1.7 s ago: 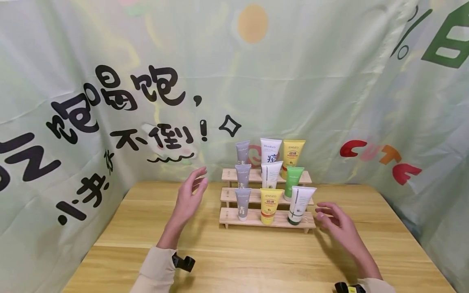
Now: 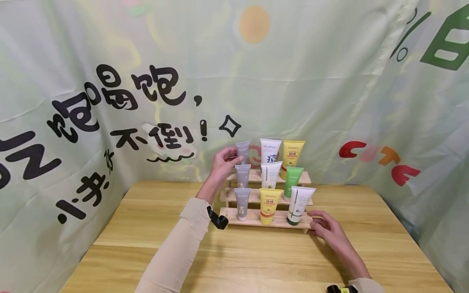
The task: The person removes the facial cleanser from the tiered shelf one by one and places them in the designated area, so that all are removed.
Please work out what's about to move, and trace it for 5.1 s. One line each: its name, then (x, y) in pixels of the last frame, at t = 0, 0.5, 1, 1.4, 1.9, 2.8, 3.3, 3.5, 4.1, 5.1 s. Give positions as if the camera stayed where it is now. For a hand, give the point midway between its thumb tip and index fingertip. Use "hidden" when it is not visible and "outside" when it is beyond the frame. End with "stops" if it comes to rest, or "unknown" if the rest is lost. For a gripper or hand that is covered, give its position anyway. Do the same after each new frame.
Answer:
gray cleanser tube: (243, 152) (239, 154) (228, 161) (219, 165) (212, 174) (209, 186) (206, 192) (208, 196) (211, 200) (214, 201)
left hand: (245, 155) (242, 156) (230, 157) (221, 159) (215, 169) (207, 188) (206, 194) (207, 198) (211, 201) (214, 202)

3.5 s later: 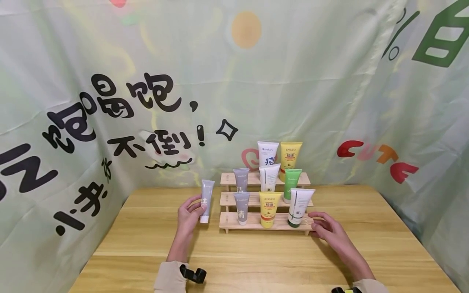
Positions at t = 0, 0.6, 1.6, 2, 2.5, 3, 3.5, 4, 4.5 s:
gray cleanser tube: (207, 201) (210, 205) (212, 205) (210, 206) (210, 210) stops
left hand: (207, 202) (211, 205) (214, 206) (213, 205) (209, 201) (209, 194) (217, 188) (226, 180) (236, 162)

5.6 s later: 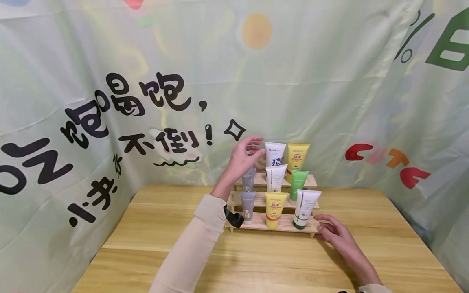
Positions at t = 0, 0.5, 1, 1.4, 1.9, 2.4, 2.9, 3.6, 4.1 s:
white and blue cleanser tube: (275, 156) (275, 157) (275, 157) (271, 157) (257, 153) (235, 148) (221, 161) (209, 182) (205, 198)
left hand: (268, 145) (277, 146) (277, 150) (273, 150) (257, 143) (233, 138) (218, 146) (205, 162) (205, 187)

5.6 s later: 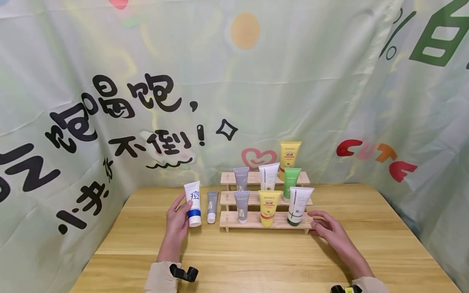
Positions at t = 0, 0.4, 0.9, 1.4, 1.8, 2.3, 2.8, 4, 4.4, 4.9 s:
left hand: (191, 198) (192, 199) (193, 199) (195, 200) (194, 200) (194, 199) (193, 196) (209, 191) (213, 188) (220, 182)

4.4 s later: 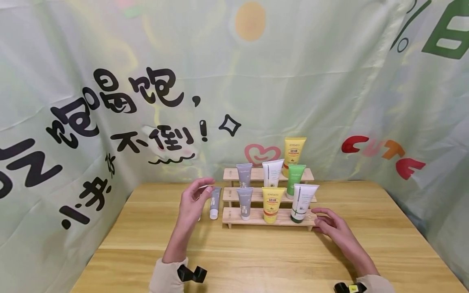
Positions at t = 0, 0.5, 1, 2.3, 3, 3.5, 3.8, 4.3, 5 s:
yellow cleanser tube: (294, 153) (294, 153) (294, 153) (294, 153) (294, 153) (294, 153) (294, 154) (292, 154) (272, 135)
left hand: (216, 185) (223, 179) (237, 167) (280, 139) (294, 137) (296, 140) (296, 144) (293, 144) (269, 120)

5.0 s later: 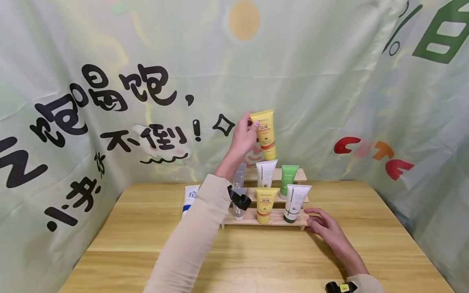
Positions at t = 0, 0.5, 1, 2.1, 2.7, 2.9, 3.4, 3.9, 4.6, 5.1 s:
yellow cleanser tube: (266, 135) (239, 124) (215, 129) (196, 171) (188, 188) (183, 193) (175, 197) (172, 198) (170, 202) (173, 202)
left hand: (263, 120) (230, 111) (206, 111) (193, 158) (184, 180) (179, 187) (172, 195) (169, 198) (168, 202) (171, 202)

